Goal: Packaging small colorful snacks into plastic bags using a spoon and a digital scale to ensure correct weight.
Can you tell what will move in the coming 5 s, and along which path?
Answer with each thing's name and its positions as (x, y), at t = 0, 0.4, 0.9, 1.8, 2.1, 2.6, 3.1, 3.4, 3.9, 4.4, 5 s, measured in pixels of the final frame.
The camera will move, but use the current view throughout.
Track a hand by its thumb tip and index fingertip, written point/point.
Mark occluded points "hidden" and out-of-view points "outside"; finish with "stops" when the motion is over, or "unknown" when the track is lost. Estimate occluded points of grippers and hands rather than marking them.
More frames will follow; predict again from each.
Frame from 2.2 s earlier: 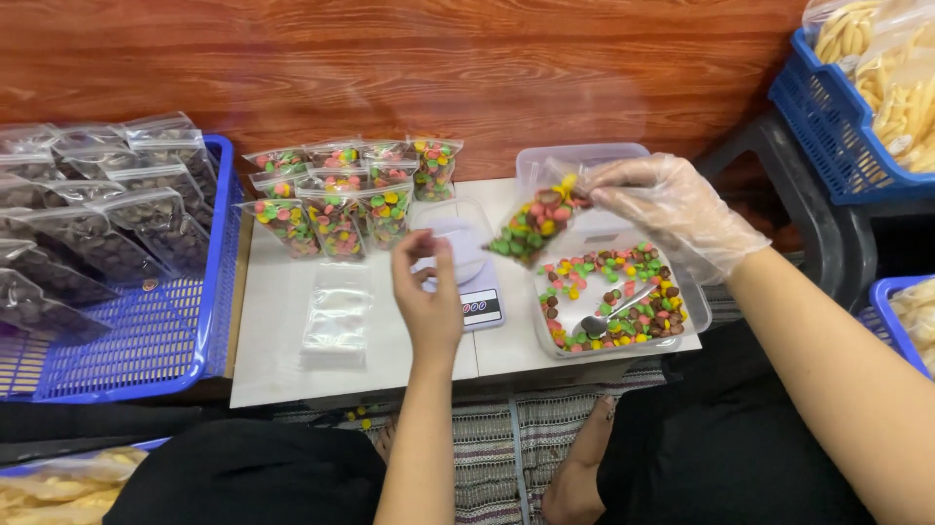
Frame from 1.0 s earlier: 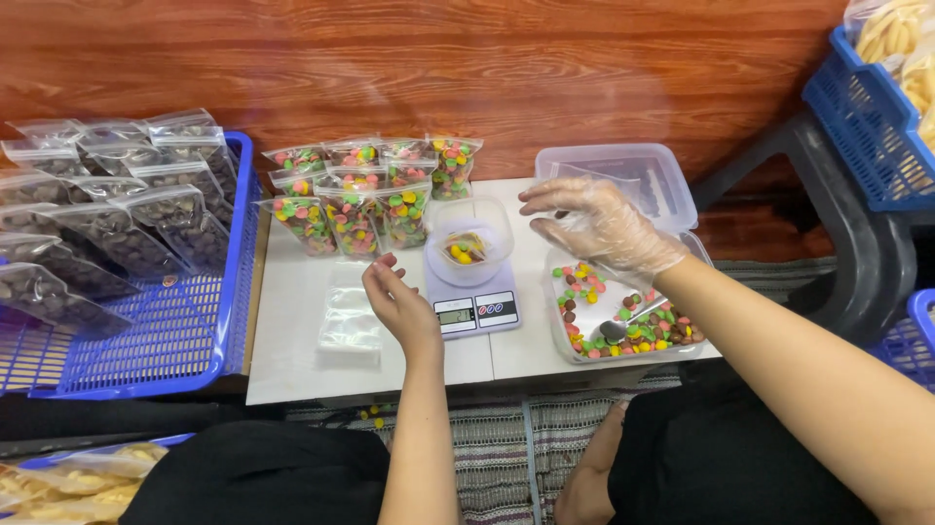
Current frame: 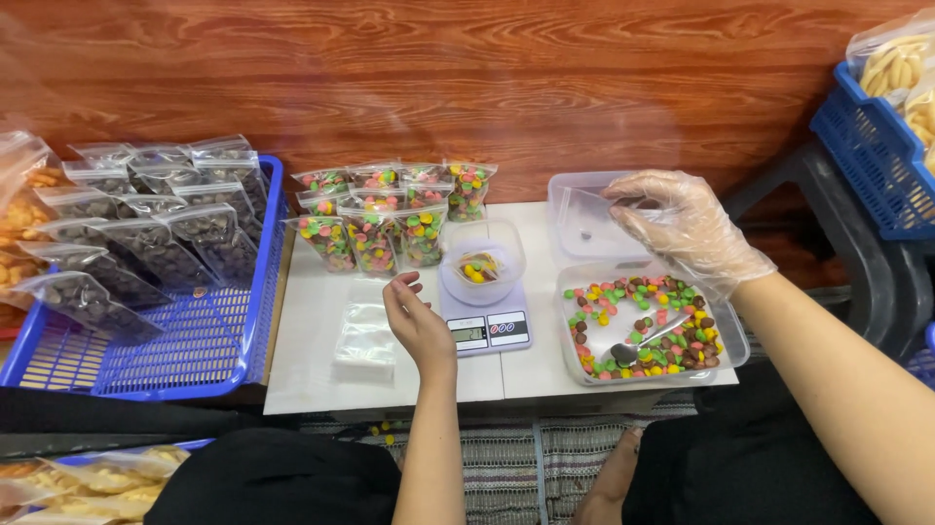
clear zip bag of colorful snacks: (479, 267) (479, 267) (479, 267) (498, 266) (559, 285) (612, 304) (573, 302) (580, 303) (578, 305) (570, 302) (569, 305)
metal spoon: (647, 340) (647, 340) (647, 340) (647, 340) (647, 340) (646, 342) (644, 344) (641, 349) (686, 296) (627, 322) (628, 344)
left hand: (391, 285)/(416, 279) (392, 285)/(417, 280) (510, 297)/(423, 257) (529, 274)/(454, 242) (592, 299)/(532, 252) (653, 325)/(575, 262) (614, 294)/(578, 278) (619, 300)/(583, 271) (621, 302)/(582, 273) (608, 295)/(565, 267) (612, 306)/(560, 280)
right hand: (611, 214)/(605, 197) (610, 214)/(606, 198) (612, 216)/(606, 198) (612, 245)/(602, 228) (592, 298)/(558, 245) (599, 337)/(581, 286) (651, 352)/(645, 339) (651, 348)/(645, 347) (709, 306)/(710, 305) (639, 327)/(634, 330) (632, 358)/(630, 358)

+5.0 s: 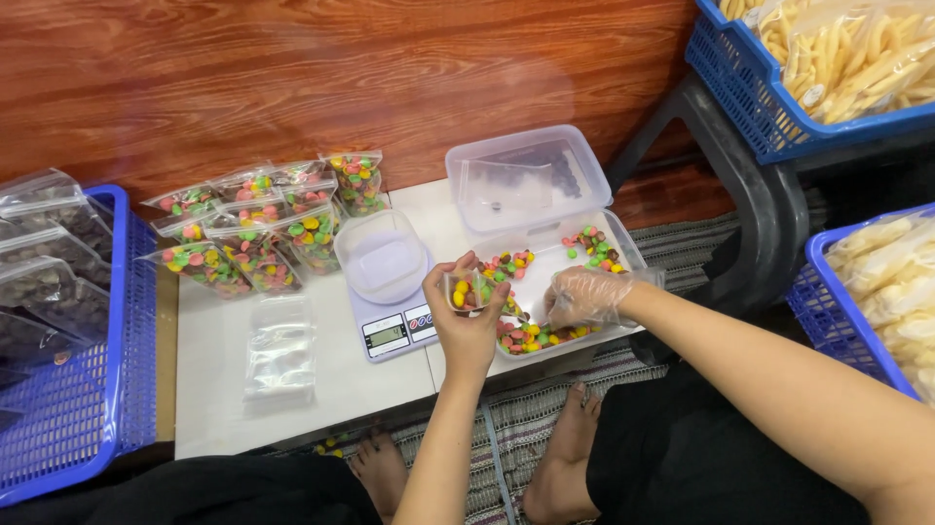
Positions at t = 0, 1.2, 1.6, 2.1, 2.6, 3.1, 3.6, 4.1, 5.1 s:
clear zip bag of colorful snacks: (470, 292) (526, 273) (522, 274) (497, 287) (504, 290) (493, 296) (512, 314) (500, 326) (469, 294)
metal spoon: (545, 315) (546, 233) (546, 236) hidden hidden hidden hidden hidden hidden
left hand: (513, 284)/(458, 267) (563, 286)/(515, 242) (563, 287)/(517, 241) (553, 293)/(488, 250) (550, 312)/(502, 265) (524, 309)/(484, 272) (531, 298)/(494, 263) (521, 279)/(511, 272) (440, 262)/(423, 239)
right hand: (551, 329)/(551, 327) (564, 232)/(582, 238) (571, 227)/(581, 234) (573, 282)/(565, 262) (517, 272)/(496, 256) (494, 311)/(487, 309) (537, 266)/(517, 245) (522, 292)/(503, 282) (490, 273)/(489, 270)

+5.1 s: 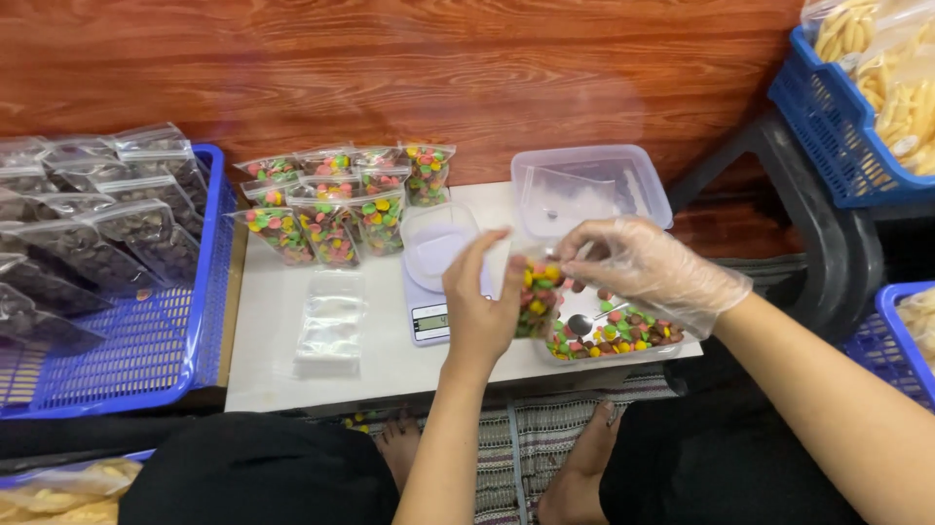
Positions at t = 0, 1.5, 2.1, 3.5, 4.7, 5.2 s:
clear zip bag of colorful snacks: (538, 292) (457, 252) (457, 252) (536, 312) (550, 294) (544, 296)
metal spoon: hidden (595, 315) (595, 315) (589, 306) (615, 230) hidden
left hand: (520, 257)/(503, 233) (327, 276)/(352, 264) (484, 281)/(455, 236) (568, 327)/(535, 276) (592, 310)/(537, 260) (588, 319)/(530, 264)
right hand: (562, 274)/(561, 271) (544, 216)/(537, 207) (610, 289)/(592, 290) (591, 303)/(594, 304) (635, 237)/(634, 226) (601, 279)/(587, 275)

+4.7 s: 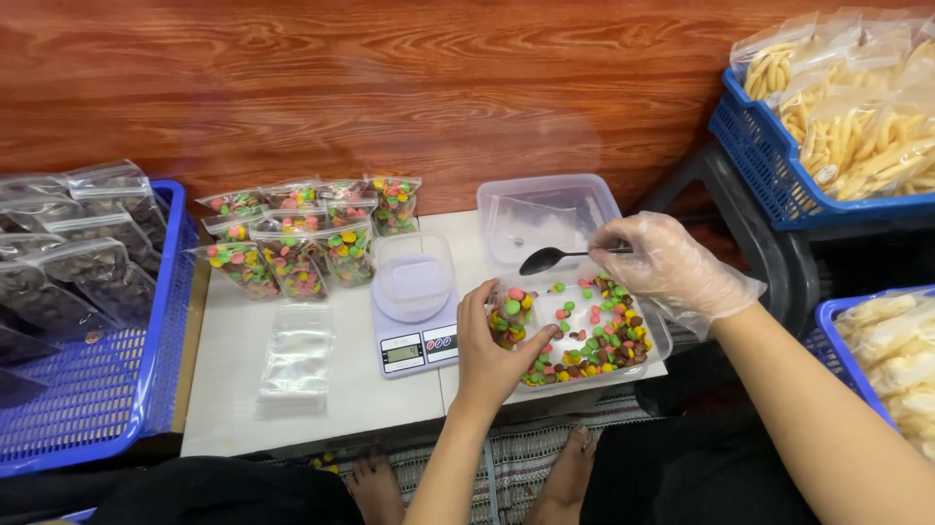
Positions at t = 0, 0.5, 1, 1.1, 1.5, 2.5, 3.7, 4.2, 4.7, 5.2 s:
clear zip bag of colorful snacks: (510, 318) (504, 320) (495, 320) (496, 322) (496, 330) (507, 316) (501, 357) (494, 368) (492, 373) (492, 353)
metal spoon: (570, 254) hidden hidden hidden hidden hidden (559, 346) hidden hidden hidden
left hand: (552, 331)/(498, 285) (548, 341)/(490, 289) (536, 330)/(485, 285) (539, 333)/(489, 287) (537, 345)/(496, 291) (547, 337)/(520, 300) (525, 333)/(518, 319) (520, 327)/(515, 319) (525, 346)/(516, 333) (522, 329)/(517, 321)
right hand: (590, 260)/(589, 249) (562, 300)/(550, 298) (541, 312)/(515, 307) (542, 323)/(507, 308) (540, 346)/(491, 329) (537, 309)/(511, 290) (538, 315)/(514, 316) (530, 336)/(504, 330) (521, 357)/(500, 351) (531, 320)/(515, 318)

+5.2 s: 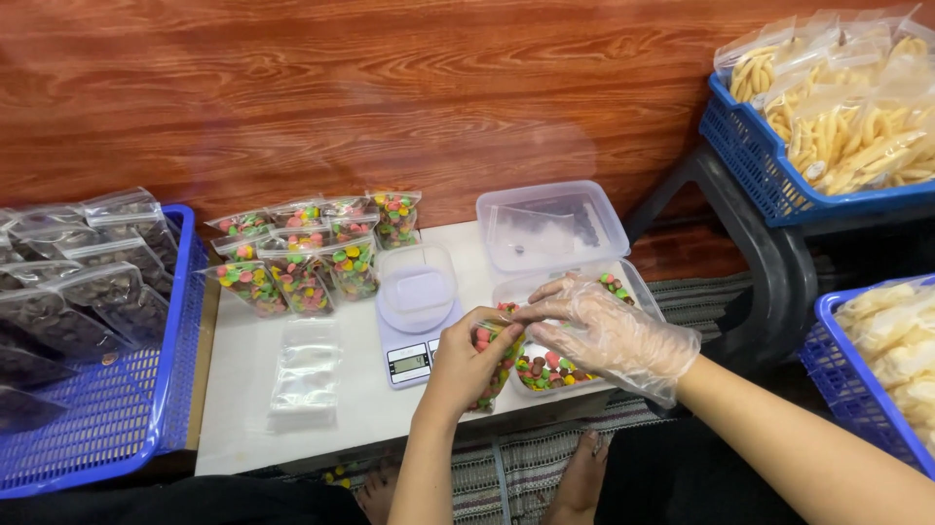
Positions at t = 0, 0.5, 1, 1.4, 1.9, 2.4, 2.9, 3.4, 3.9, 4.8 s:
clear zip bag of colorful snacks: (495, 359) (507, 337) (508, 340) (511, 348) (512, 374) (512, 381) (509, 368) (498, 385) (508, 393) (513, 382)
left hand: (524, 334)/(519, 327) (546, 337)/(537, 324) (545, 351)/(522, 328) (544, 359)/(522, 339) (540, 333)/(535, 323) (547, 341)/(542, 335) (534, 335)/(533, 329) (530, 340)/(526, 339) (548, 351)/(522, 330) (538, 329)/(528, 327)
right hand: (532, 325)/(517, 324) (535, 314)/(521, 316) (523, 347)/(512, 329) (526, 360)/(518, 356) (537, 318)/(535, 335) (527, 343)/(505, 344) (539, 329)/(513, 326) (529, 357)/(512, 358) (530, 324)/(517, 344) (527, 346)/(514, 353)

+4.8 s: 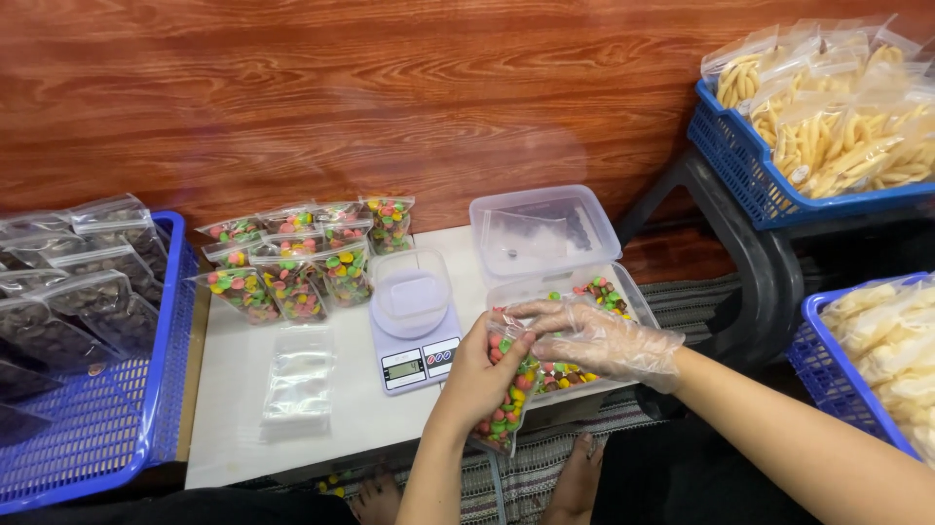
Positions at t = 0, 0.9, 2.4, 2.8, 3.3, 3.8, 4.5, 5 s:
clear zip bag of colorful snacks: (510, 386) (500, 360) (500, 354) (511, 380) (503, 375) (487, 368) (416, 254) (401, 298)
left hand: (534, 334)/(524, 332) (518, 324)/(511, 327) (518, 327)/(508, 319) (518, 321)/(524, 318) (511, 324)/(510, 335) (493, 321)/(494, 340) (325, 318)/(339, 313) (312, 321)/(338, 313)
right hand: (523, 351)/(511, 358) (524, 335)/(524, 335) (522, 317)/(512, 302) (534, 353)/(501, 343) (520, 361)/(494, 345) (506, 355)/(493, 343) (452, 249)/(448, 232) (431, 305)/(416, 295)

